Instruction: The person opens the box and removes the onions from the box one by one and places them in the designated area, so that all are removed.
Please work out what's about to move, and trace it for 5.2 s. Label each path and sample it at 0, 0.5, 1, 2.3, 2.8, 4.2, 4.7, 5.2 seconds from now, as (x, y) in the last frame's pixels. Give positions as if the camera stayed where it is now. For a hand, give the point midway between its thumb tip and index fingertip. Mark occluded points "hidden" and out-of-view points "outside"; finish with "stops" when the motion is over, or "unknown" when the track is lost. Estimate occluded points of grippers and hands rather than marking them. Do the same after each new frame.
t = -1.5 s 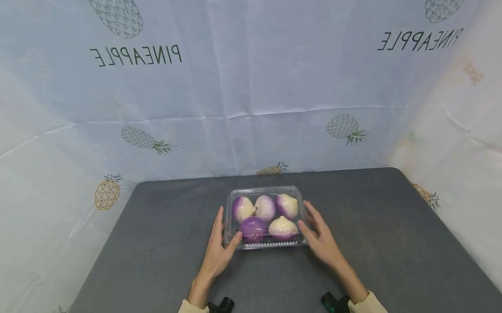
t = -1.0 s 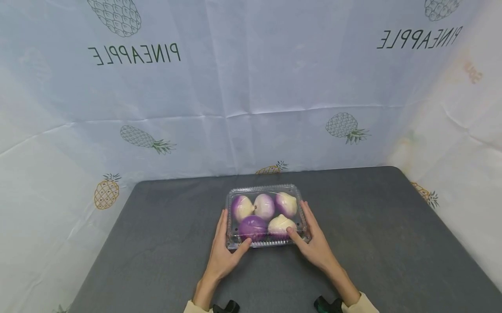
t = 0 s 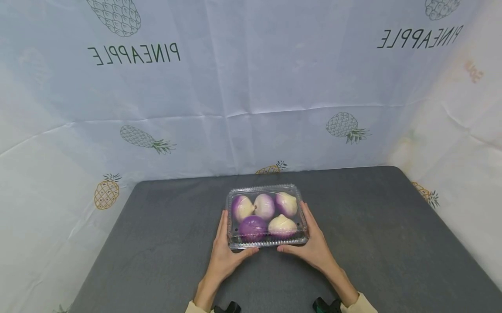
left hand: (240, 232) (241, 230) (241, 229) (233, 227) (230, 226) (231, 230) (231, 230) (235, 231)
right hand: (291, 227) (290, 226) (289, 224) (293, 220) (295, 220) (295, 233) stops

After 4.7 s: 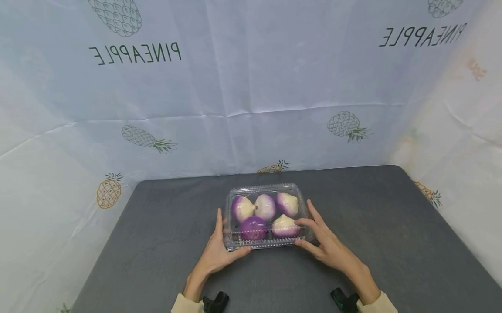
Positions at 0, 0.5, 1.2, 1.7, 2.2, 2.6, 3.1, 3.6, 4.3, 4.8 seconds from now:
clear plastic clamshell box: (267, 217) (269, 218) (271, 225) stops
left hand: (232, 229) (236, 231) (239, 238) (240, 240) (240, 242) (240, 246) stops
right hand: (297, 236) (299, 235) (304, 235) (305, 224) (304, 209) (309, 199) (316, 182) (312, 170) (305, 176) (303, 184)

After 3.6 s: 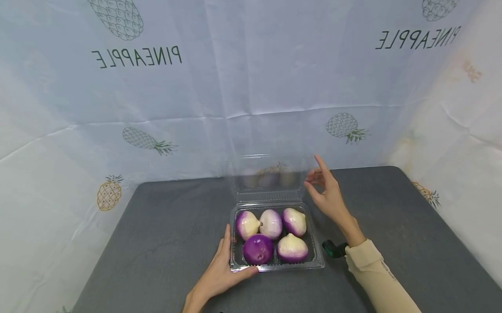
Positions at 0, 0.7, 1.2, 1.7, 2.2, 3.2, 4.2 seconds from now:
right hand: (311, 171) (304, 177) (302, 185) (300, 188) (302, 189) (297, 198) (298, 227)

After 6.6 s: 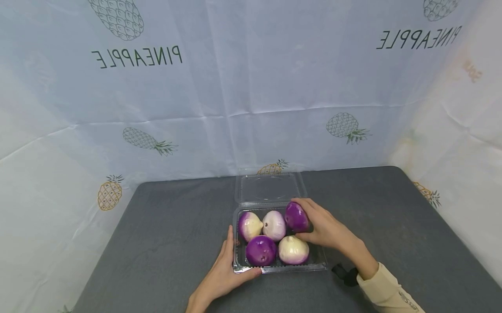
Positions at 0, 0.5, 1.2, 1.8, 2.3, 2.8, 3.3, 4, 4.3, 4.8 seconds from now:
purple and cream onion: (298, 217) (303, 210) (316, 205) (334, 203) (342, 205) (343, 208) stops
right hand: (296, 220) (300, 214) (315, 207) (334, 204) (342, 207) (344, 210) stops

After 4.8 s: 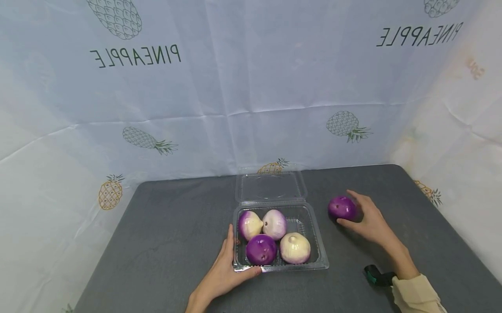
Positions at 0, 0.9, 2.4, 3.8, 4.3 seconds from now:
right hand: (346, 209) (323, 205) (276, 225) (274, 227) (278, 224)

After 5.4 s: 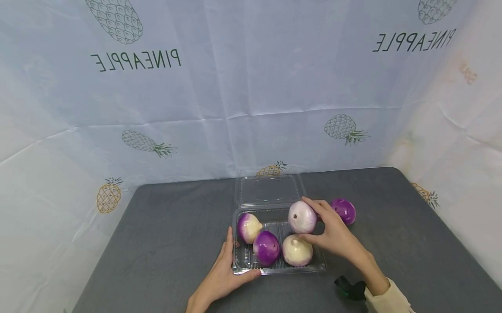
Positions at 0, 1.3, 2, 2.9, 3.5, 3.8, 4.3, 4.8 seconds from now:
pale lilac onion: (302, 217) (346, 206) (371, 203) (373, 206) (368, 210) stops
right hand: (302, 220) (349, 210) (375, 207) (376, 210) (370, 214) (372, 214) stops

